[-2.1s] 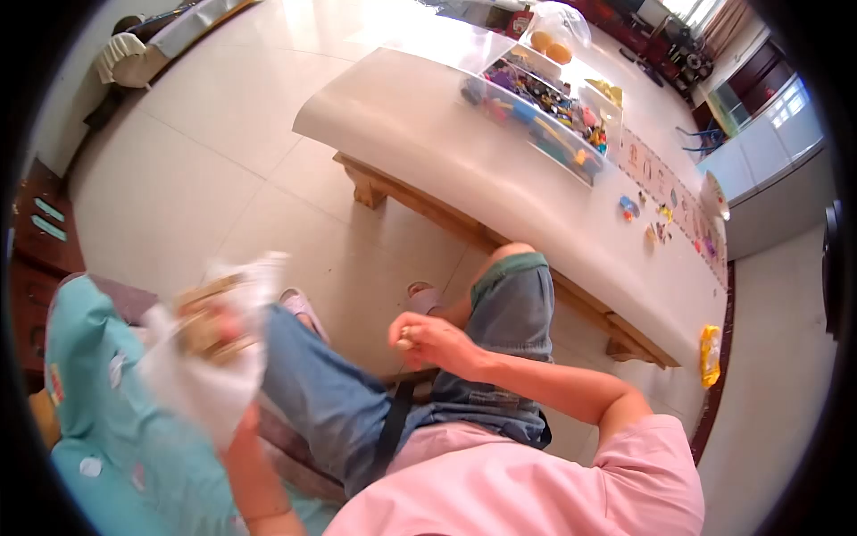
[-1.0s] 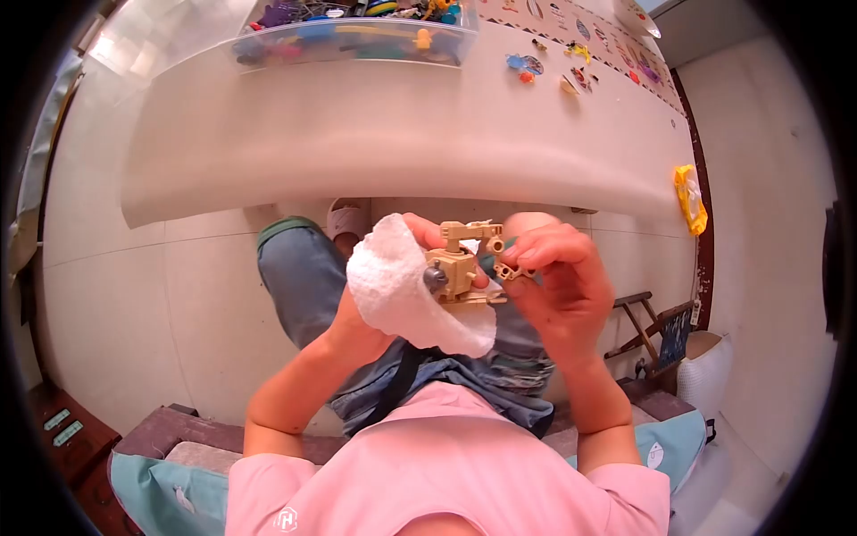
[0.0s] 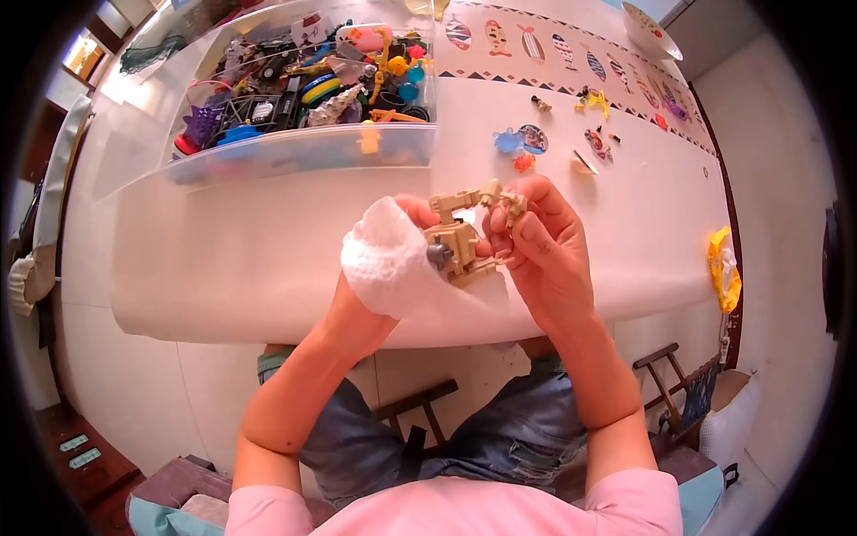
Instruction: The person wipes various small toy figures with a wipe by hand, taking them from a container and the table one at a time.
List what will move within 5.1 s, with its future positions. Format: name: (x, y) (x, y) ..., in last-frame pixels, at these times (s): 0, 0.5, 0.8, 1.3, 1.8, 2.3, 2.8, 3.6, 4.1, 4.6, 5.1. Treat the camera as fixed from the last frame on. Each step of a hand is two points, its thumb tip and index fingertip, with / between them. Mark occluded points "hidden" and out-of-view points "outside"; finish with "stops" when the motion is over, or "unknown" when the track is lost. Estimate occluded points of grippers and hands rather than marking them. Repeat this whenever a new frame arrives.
white wet wipe: (395, 268) (400, 262) (404, 274) (394, 261) (402, 268) (405, 263) (421, 249) (420, 240) (422, 238) (452, 269) (415, 232)
tan robot figure with gray head: (454, 241) (456, 241) (464, 252) (453, 241) (462, 243) (462, 241) (468, 229) (478, 222) (476, 229) (483, 222) (476, 242)
small tan robot cannon piece: (505, 204) (517, 259) (510, 258) (493, 227) (485, 245) (481, 245) hidden hidden hidden hidden hidden
left hand: (405, 225)/(428, 215) (420, 232)/(437, 217) (441, 254)/(438, 229) (429, 239)/(428, 217) (421, 235)/(419, 225) (432, 249)/(432, 226) (441, 224)/(443, 215) (436, 216)/(448, 206) (442, 234)/(453, 213) (455, 234)/(465, 207) (430, 201)/(465, 193)
right hand: (520, 219)/(514, 201) (532, 253)/(517, 229) (523, 257)/(513, 239) (509, 252)/(509, 241) (494, 263)/(500, 254) (490, 261)/(495, 258) (505, 227)/(514, 194) (502, 212)/(494, 217) (495, 223)/(493, 214) (501, 215)/(505, 203) (491, 225)/(496, 196)

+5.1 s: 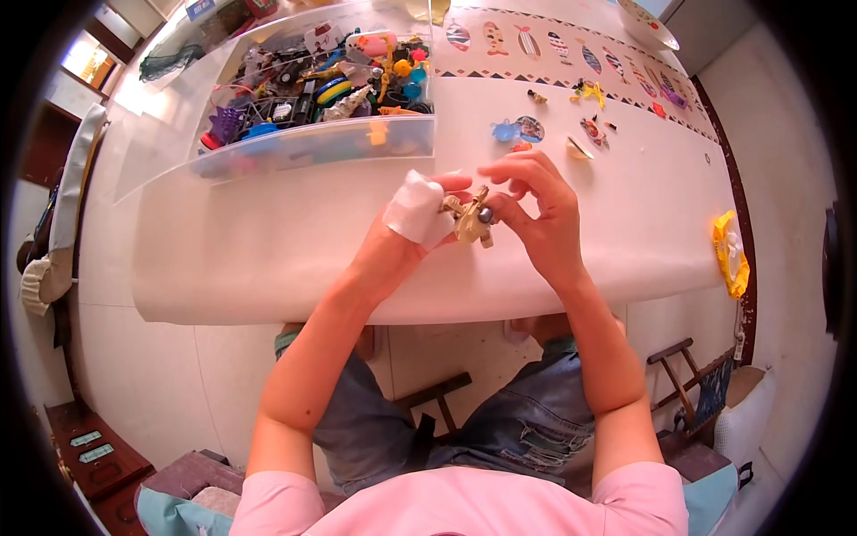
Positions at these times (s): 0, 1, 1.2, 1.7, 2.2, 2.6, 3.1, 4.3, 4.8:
white wet wipe: (418, 212) (412, 199) (421, 203) (458, 174) (408, 160) (471, 214) (445, 201) (433, 229) (435, 223)
tan robot figure with gray head: (471, 218) (505, 185) (504, 217) (533, 227) (506, 245) (498, 219) (481, 204) (469, 212) (463, 207)
left hand: (429, 183)/(462, 178) (409, 172)/(451, 157) (419, 180)/(459, 167) (395, 168)/(445, 175) (427, 192)/(426, 178) (473, 241)/(474, 218) (445, 198)/(452, 205) (434, 212)/(447, 201) (434, 203)/(442, 193)
right hand: (482, 202)/(486, 176) (524, 189)/(489, 144) (468, 217)/(480, 185) (509, 207)/(520, 199) (475, 236)/(488, 205) (487, 209)/(495, 176) (488, 213)/(487, 175) (473, 234)/(470, 179) (481, 220)/(466, 186)

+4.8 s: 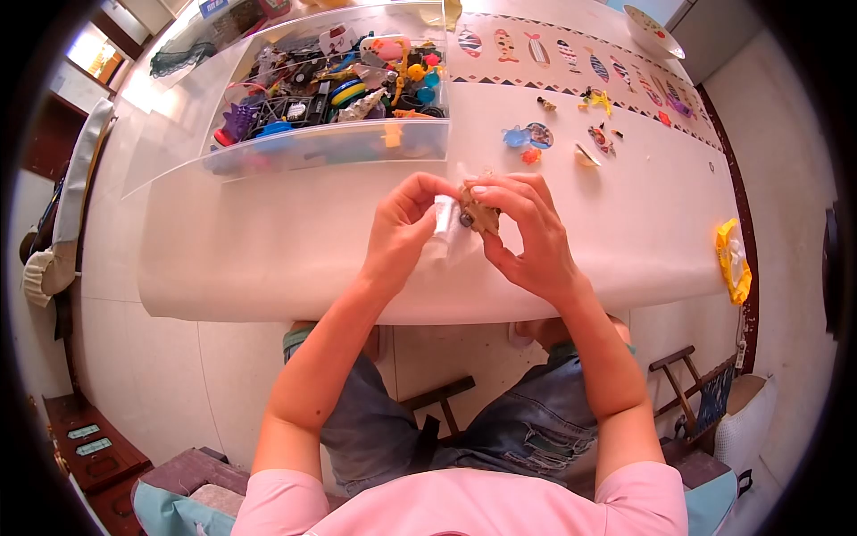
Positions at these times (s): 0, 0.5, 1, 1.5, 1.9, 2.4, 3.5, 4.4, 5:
white wet wipe: (449, 225) (454, 217) (451, 230) (455, 238) (446, 237) (455, 227) (439, 219) (435, 212) (436, 180)
tan robot figure with gray head: (477, 210) (484, 215) (480, 209) (475, 220) (480, 202) (483, 192) (476, 202) (487, 185) (477, 189)
left hand: (447, 206)/(456, 196) (450, 203)/(461, 183) (452, 203)/(455, 196) (453, 206)/(452, 192) (450, 202)/(455, 189) (461, 204)/(450, 192) (432, 188)/(440, 175) (455, 201)/(468, 193) (436, 189)/(438, 178)
right hand: (493, 223)/(482, 189) (492, 230)/(483, 179) (494, 226)/(490, 176) (492, 229)/(478, 193) (499, 218)/(494, 175) (506, 201)/(493, 174) (495, 198)/(489, 181) (487, 206)/(500, 163) (478, 218)/(489, 168)

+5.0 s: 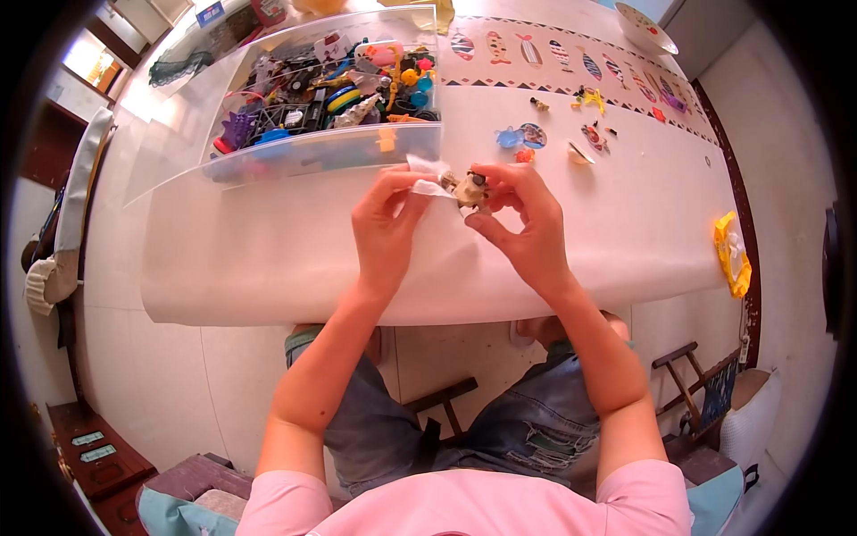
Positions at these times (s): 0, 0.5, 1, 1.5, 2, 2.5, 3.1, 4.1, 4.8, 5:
white wet wipe: (428, 182) (446, 200) (449, 207) (436, 197) (442, 226) (453, 231) (467, 242) outside outside outside
tan robot figure with gray head: (469, 190) (474, 194) (475, 193) (469, 181) (458, 197) (461, 195) (461, 208) outside outside outside
left hand: (429, 191)/(430, 181) (446, 211)/(449, 185) (444, 210)/(451, 195) (435, 194)/(442, 178) (431, 196)/(445, 171) (433, 196)/(451, 169) (443, 212)/(443, 195) outside outside outside
right hand: (471, 219)/(479, 169) (477, 219)/(484, 179) (483, 216)/(488, 202) (481, 216)/(478, 208) (487, 222)/(481, 221) (478, 217)/(491, 199) (489, 227)/(491, 223) outside outside outside

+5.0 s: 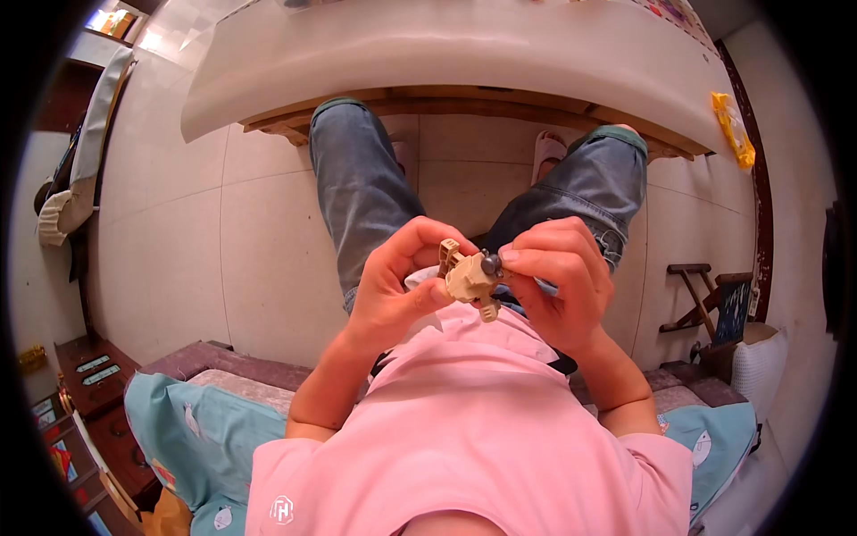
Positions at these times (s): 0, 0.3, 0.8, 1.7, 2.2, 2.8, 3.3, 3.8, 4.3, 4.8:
white wet wipe: (423, 288) (408, 264) (413, 267) (415, 273) (419, 273) (422, 281) (414, 255) (440, 224) stops
tan robot figure with gray head: (471, 277) (474, 246) (467, 260) (469, 259) (469, 254) (467, 247) (496, 281) (471, 272) (454, 253) (456, 256)
left hand: (449, 292)/(460, 239) (467, 290)/(434, 222) (453, 271)/(448, 239) (455, 269)/(445, 246) (458, 266)/(448, 249) (449, 247)/(447, 236) (395, 237)/(411, 196) (396, 226)/(438, 207) (425, 241)/(443, 210) (428, 230)/(436, 223)
right hand: (497, 264)/(511, 254) (504, 246)/(519, 237) (493, 261)/(500, 238) (494, 252)/(504, 232) (491, 250)/(505, 232) (478, 277)/(489, 208) (499, 242)/(464, 229) (468, 240)/(468, 230) (463, 273)/(471, 228) (463, 278)/(466, 236)

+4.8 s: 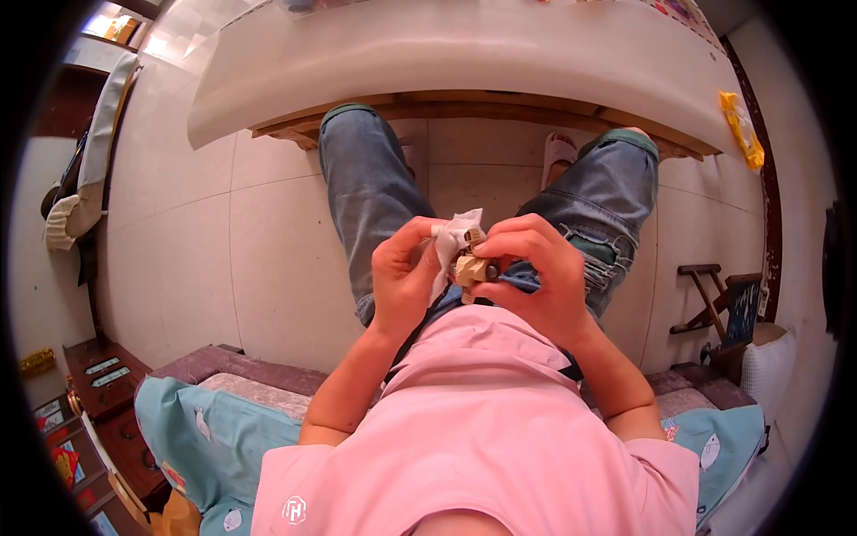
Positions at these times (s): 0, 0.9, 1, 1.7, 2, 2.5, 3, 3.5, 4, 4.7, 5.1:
white wet wipe: (453, 241) (513, 18) (510, 7) (479, 17) (444, 2) (464, 20) (444, 29) (456, 7) (462, 3) outside outside
tan robot figure with gray head: (471, 265) (590, 61) (601, 16) outside stops
small flat cream toy piece: hidden (586, 8) (586, 8) (586, 8) (586, 8) (586, 8) (586, 8) outside outside outside hidden
left hand: (444, 241)/(452, 233) (494, 6)/(502, 31) (491, 9)/(501, 26) (461, 8)/(486, 17) outside (437, 3)/(464, 21) (436, 6)/(436, 11) (437, 2)/outside outside outside outside
right hand: (480, 289)/(483, 248) (586, 57)/(600, 44) (585, 8)/outside outside outside (477, 6)/(475, 6) (577, 4)/(583, 1) outside (484, 0)/outside outside outside

